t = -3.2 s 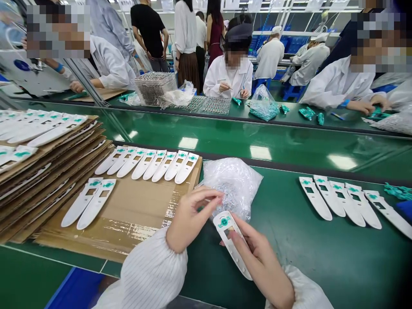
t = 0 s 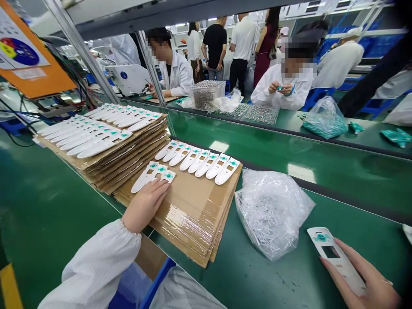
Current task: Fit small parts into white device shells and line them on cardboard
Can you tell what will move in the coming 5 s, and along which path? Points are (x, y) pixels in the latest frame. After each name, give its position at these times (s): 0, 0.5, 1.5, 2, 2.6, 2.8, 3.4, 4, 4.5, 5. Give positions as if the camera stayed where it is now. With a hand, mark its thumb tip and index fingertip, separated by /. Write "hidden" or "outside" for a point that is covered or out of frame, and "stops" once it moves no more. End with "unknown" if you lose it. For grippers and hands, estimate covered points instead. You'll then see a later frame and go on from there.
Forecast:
white device shell: (164, 181) (175, 185) stops
white device shell: (346, 275) (324, 307) (301, 267) (303, 269) (302, 273) (301, 273) (294, 277) (176, 199) (194, 195) (194, 195)
white device shell: outside outside outside outside outside outside outside outside outside (384, 261)
left hand: (168, 195)/(173, 188) (268, 215)/(265, 216) (272, 220)/(290, 220) (274, 231)/(290, 233) (268, 231)/(283, 232) (270, 233)/(282, 233) (277, 238)/(275, 236) (184, 182)/(181, 182) (240, 203)/(237, 199) (280, 212)/(278, 217)

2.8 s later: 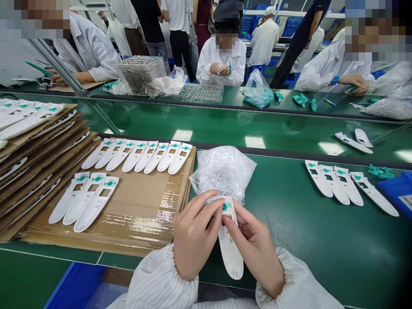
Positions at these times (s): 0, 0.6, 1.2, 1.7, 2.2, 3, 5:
white device shell: (230, 238) (226, 244) (116, 213) (108, 205) stops
white device shell: (319, 179) (319, 179) (319, 179) (319, 179) (293, 193) (260, 235) hidden
left hand: (219, 207)/(227, 203) (224, 209)/(223, 208) (124, 189)/(123, 190) (188, 190)/(188, 186) (227, 184)/(228, 189) (229, 202)/(237, 198) unknown
right hand: (225, 217)/(220, 196) (226, 226)/(219, 202) (207, 252)/(203, 223) (296, 186)/(293, 175) (282, 208)/(276, 193) (258, 219)/(265, 195) (302, 186)/(303, 174)

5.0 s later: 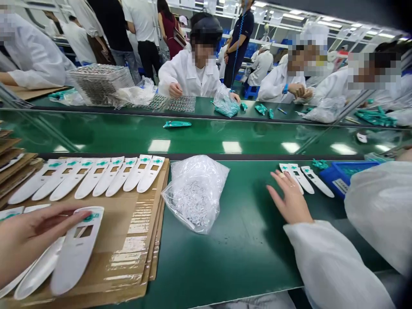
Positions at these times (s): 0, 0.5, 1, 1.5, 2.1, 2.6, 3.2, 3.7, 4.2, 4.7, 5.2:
white device shell: (290, 175) (265, 193) (256, 206) (239, 239) (226, 237) (216, 239) (210, 244) (210, 252) (147, 259) (110, 230) (101, 243)
white device shell: hidden hidden hidden hidden hidden hidden hidden hidden hidden (284, 205) (282, 190)
right hand: (268, 187)/(268, 175) (262, 201)/(261, 182) (256, 206)/(253, 192) (236, 230)/(230, 212) (224, 225)/(218, 209) (213, 230)/(210, 205) (209, 236)/(201, 211) (208, 244)/(200, 217) (184, 281)/(189, 226) (204, 266)/(195, 238) (280, 194)/(276, 185)

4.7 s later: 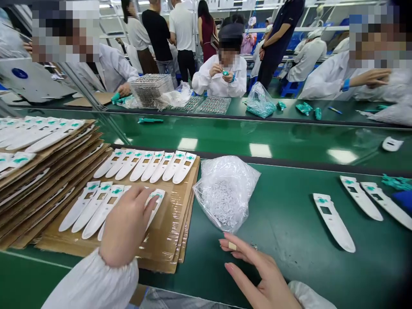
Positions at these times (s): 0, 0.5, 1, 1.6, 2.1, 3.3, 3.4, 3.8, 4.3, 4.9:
white device shell: (153, 207) (147, 216) stops
white device shell: (333, 221) (330, 204) (287, 248) (243, 242) (240, 246) (161, 218) stops
white device shell: (361, 197) (361, 197) (361, 197) (361, 197) (361, 197) (361, 197) (361, 197) (331, 199) (287, 215) (263, 236)
left hand: (162, 197)/(162, 194) (228, 201)/(232, 203) (228, 200)/(235, 200) (228, 205)/(234, 204) (230, 215)/(239, 215) (178, 191)/(175, 187) (189, 194)/(186, 189) (229, 197)/(229, 202) (225, 198)/(229, 201) (226, 199)/(231, 199)
right hand: (228, 261)/(221, 232) (326, 208)/(320, 197) (277, 227)/(275, 209) (240, 221)/(232, 210) (239, 224)/(232, 204) (305, 207)/(302, 194) (326, 195)/(326, 185) (307, 211)/(306, 194) (286, 206)/(282, 196) (257, 221)/(249, 209)

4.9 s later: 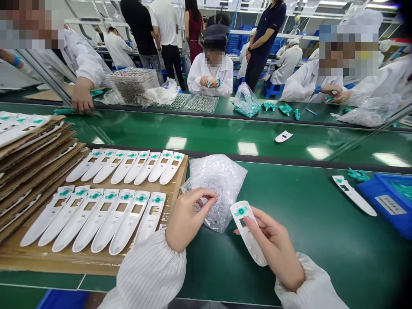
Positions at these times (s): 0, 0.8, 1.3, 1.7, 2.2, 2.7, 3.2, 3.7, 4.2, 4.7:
white device shell: (129, 222) (129, 222) (129, 222) (129, 222) (120, 228) (107, 235) stops
white device shell: (149, 220) (149, 220) (149, 220) (149, 220) (149, 220) (149, 220) (148, 221) (139, 228) stops
white device shell: (249, 233) (235, 237) (234, 244) (198, 270) (123, 250) (96, 250) (85, 268) stops
left hand: (214, 198)/(219, 198) (216, 210)/(226, 205) (219, 215)/(226, 211) (199, 220)/(203, 221) (111, 232)/(114, 215) (102, 254)/(106, 238) (147, 251)/(152, 236) (156, 267)/(163, 246) (144, 267)/(156, 252) (140, 270)/(152, 255)
right hand: (245, 218)/(237, 206) (231, 220)/(225, 199) (229, 228)/(223, 204) (212, 251)/(214, 209) (175, 226)/(175, 196) (170, 212)/(176, 187) (189, 197)/(186, 184) (176, 205)/(180, 190) (177, 200)/(178, 190) (175, 198)/(177, 191)

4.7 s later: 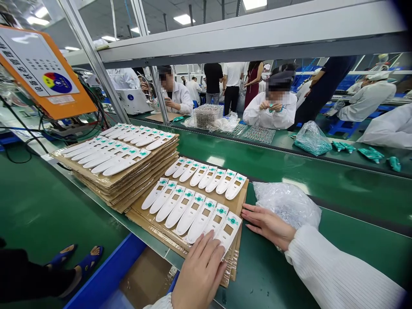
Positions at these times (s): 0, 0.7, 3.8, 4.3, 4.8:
brown cardboard sheet: (191, 206) (189, 207) (95, 148) (184, 129) (184, 129)
left hand: (220, 258)/(227, 251) (180, 247)/(184, 229) unknown
right hand: (243, 210)/(242, 204) (237, 203)/(232, 204) (151, 149)/(159, 155) (336, 295)/(327, 305) (367, 235)/(358, 220)

